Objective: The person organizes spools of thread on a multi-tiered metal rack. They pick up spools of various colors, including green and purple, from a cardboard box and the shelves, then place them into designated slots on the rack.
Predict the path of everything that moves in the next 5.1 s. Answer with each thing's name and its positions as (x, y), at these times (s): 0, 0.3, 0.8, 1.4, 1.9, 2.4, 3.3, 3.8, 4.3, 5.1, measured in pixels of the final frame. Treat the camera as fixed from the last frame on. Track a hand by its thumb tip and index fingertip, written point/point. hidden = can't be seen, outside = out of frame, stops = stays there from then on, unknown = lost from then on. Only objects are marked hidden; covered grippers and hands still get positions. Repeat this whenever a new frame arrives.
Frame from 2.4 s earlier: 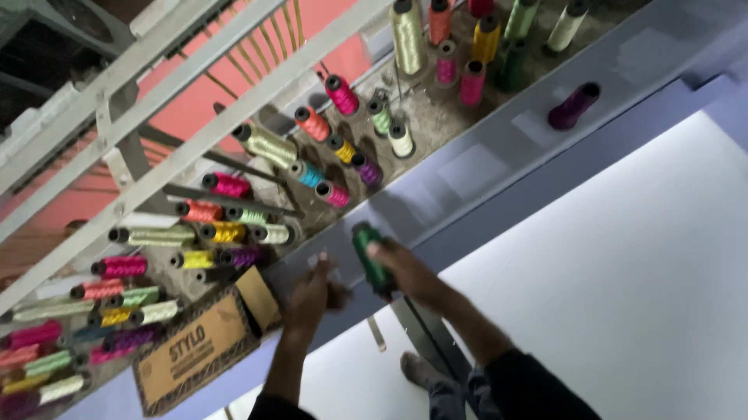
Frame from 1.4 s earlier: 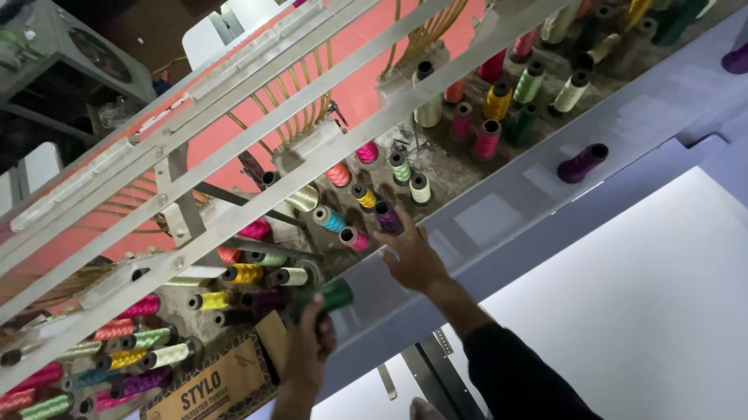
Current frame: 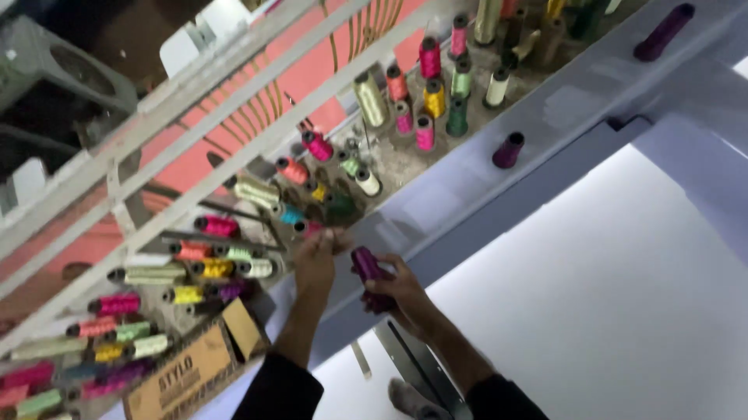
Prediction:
purple thread spool: (372, 278) (381, 291) (409, 287) (359, 206) (279, 260) (374, 260) (452, 222) hidden hidden hidden
left hand: (328, 236)/(341, 238) (321, 245)/(332, 244) (282, 279)/(295, 282) (250, 270)/(268, 272) (284, 266)/(295, 266) (247, 271)/(267, 269) (259, 308)/(255, 311) (310, 184)/(314, 181) (231, 207)/(245, 205) (280, 223)/(258, 202)
right hand: (364, 288)/(374, 262) (376, 295)/(377, 273) (408, 289)/(405, 270) (359, 218)/(369, 179) (286, 247)/(282, 218) (391, 228)/(386, 223) (438, 234)/(437, 225) (417, 276)/(432, 270) (473, 257)/(484, 257) (454, 250)/(464, 250)

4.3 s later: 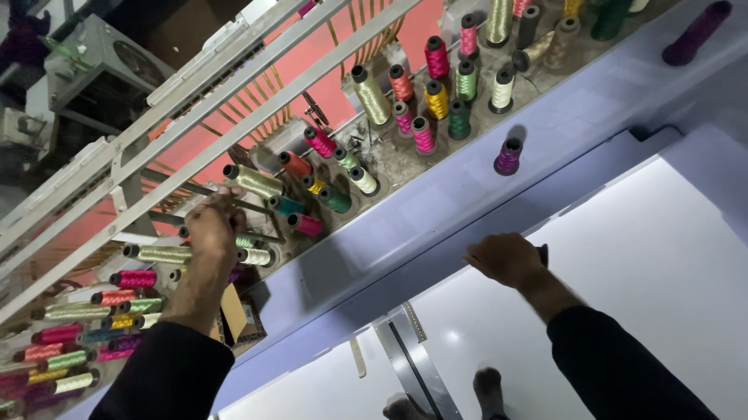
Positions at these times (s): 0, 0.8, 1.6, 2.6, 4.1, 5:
purple thread spool: hidden hidden (436, 276) (430, 273) (417, 210) (412, 224)
left hand: (226, 192)/(241, 191) (264, 210)/(245, 189) (356, 264)/(351, 278) (367, 295)/(363, 300) (373, 362)/(374, 329) (329, 346)/(316, 318)
right hand: (465, 260)/(478, 261) (445, 251)/(457, 252) (369, 299)/(393, 298) (381, 297)/(384, 299) (430, 233)/(413, 214) (401, 235)/(396, 201)

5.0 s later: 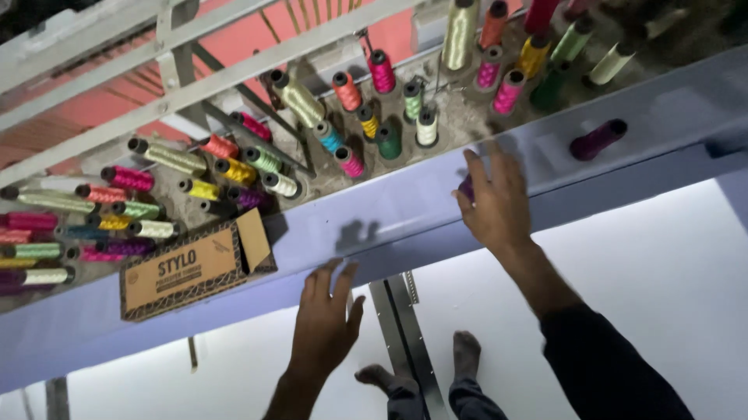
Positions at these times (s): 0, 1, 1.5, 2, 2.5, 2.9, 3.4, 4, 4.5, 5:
brown STYLO cardboard box: (193, 268) (202, 266) (204, 260) (254, 259) (164, 295) (80, 315) (88, 312) stops
dark green thread spool: hidden hidden hidden hidden (89, 319) (40, 329) (107, 290) (125, 270) (147, 254) (255, 197)
purple thread spool: (251, 199) (251, 199) (251, 199) (251, 199) (251, 199) (251, 199) (251, 199) (251, 199) (252, 197) (243, 254)
left hand: (362, 297)/(352, 265) (221, 294)/(201, 247) (141, 264)/(140, 252) (130, 276)/(137, 260) (32, 325)/(40, 310) (22, 372)/(49, 289) (119, 305)/(126, 326) (153, 268)/(162, 264) (164, 256)/(168, 259) (264, 205)/(263, 190)
right hand: (456, 198)/(465, 159) (263, 267)/(259, 250) (226, 245)/(221, 239) (252, 258)/(267, 250) (108, 307)/(118, 277) (72, 307)/(86, 305) (129, 290)/(130, 267) (177, 296)/(195, 300) (250, 220)/(243, 194) (240, 261)/(243, 238)

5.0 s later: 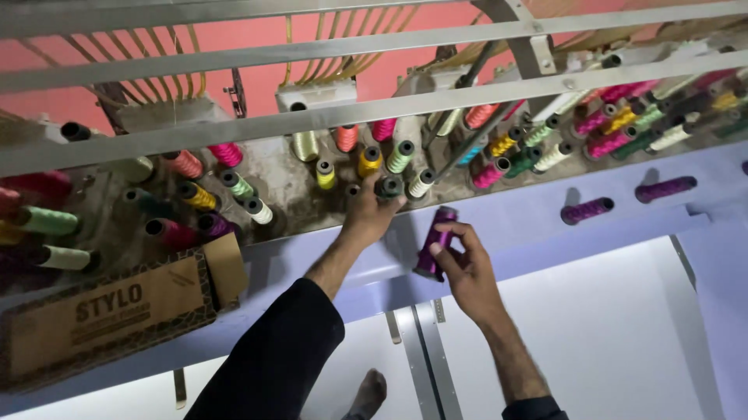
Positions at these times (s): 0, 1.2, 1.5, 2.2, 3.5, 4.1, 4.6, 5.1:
purple thread spool: (437, 243) (535, 343) (598, 189) (413, 187) (630, 242) (599, 280) (539, 390) outside
left hand: (397, 198)/(385, 184) (344, 181)/(357, 198) (351, 150)/(355, 169) (410, 106)/(424, 112) (216, 175)/(234, 175) (235, 221)/(249, 220) (311, 293)/(299, 259) (449, 138)/(451, 142)
right hand: (432, 249)/(435, 226) (551, 340)/(553, 319) (606, 184)/(644, 160) (403, 192)/(409, 116) (586, 242)/(585, 237) (556, 277)/(563, 266) (494, 371)/(502, 352) outside

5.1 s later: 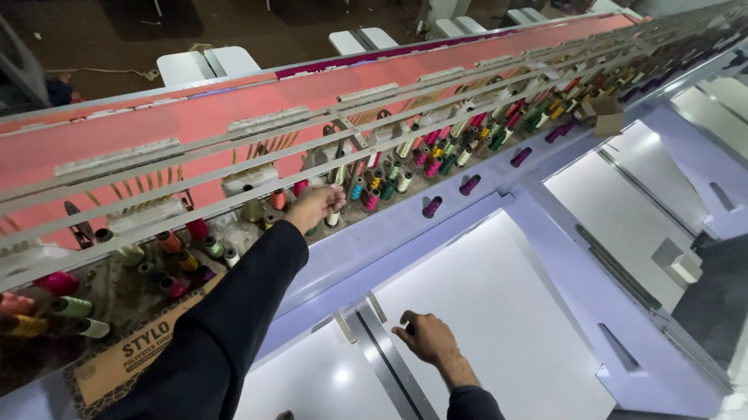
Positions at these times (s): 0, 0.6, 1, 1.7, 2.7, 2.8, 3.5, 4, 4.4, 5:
brown STYLO cardboard box: (140, 352) (140, 352) (140, 352) (140, 352) (140, 352) (140, 352) (162, 341) (130, 359) (39, 417) outside
purple thread spool: (413, 329) (430, 341) (411, 316) (374, 312) (355, 248) (353, 246) stops
left hand: (338, 187)/(341, 189) (302, 196)/(305, 194) (351, 232)/(343, 235) (355, 301)/(361, 298) (316, 351)/(307, 322) (311, 355)/(302, 326) (215, 386)/(209, 346) (96, 416)/(93, 385) outside outside
right hand: (392, 328)/(404, 324) (410, 342)/(428, 345) (394, 321)/(405, 321) (364, 321)/(372, 319) (364, 253)/(356, 244) (363, 253)/(353, 244) (300, 288)/(290, 283) (203, 338)/(214, 342) (129, 394)/(138, 388) (111, 385)/(110, 387)

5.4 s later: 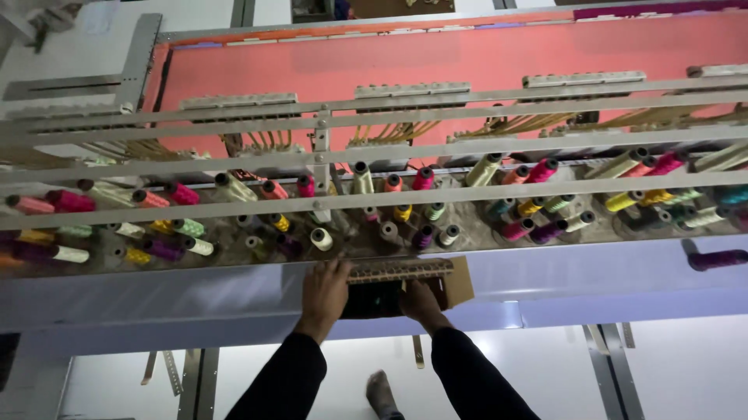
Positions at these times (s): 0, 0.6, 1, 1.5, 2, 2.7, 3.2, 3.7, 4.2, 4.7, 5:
brown STYLO cardboard box: (397, 287) (360, 282) (356, 285) (344, 279) stops
dark green thread spool: hidden hidden (445, 317) (542, 291) (475, 284) (488, 232) (497, 249) (541, 225) (564, 232) stops
purple thread spool: (546, 232) (546, 232) (546, 232) (546, 232) (546, 232) (546, 232) (540, 229) (546, 228) (593, 297) (598, 367) (685, 334)
left hand: (344, 279)/(349, 268) (311, 291)/(318, 270) (374, 330)/(361, 274) (438, 288)/(444, 310) (471, 286)/(439, 314) (473, 219)/(473, 240) (501, 260)/(496, 239) (544, 225)/(531, 209) (529, 241)/(526, 244) (578, 264)/(582, 275) (536, 213)/(537, 221)
right hand: (398, 290)/(405, 291) (398, 279)/(404, 272) (443, 297)/(451, 293) (554, 285)/(522, 281) (458, 299)/(464, 289) (545, 314)/(528, 305) (544, 237)/(530, 220) (535, 229)/(542, 216) (607, 283)/(603, 284) (586, 351)/(563, 313) (672, 340)/(672, 311)

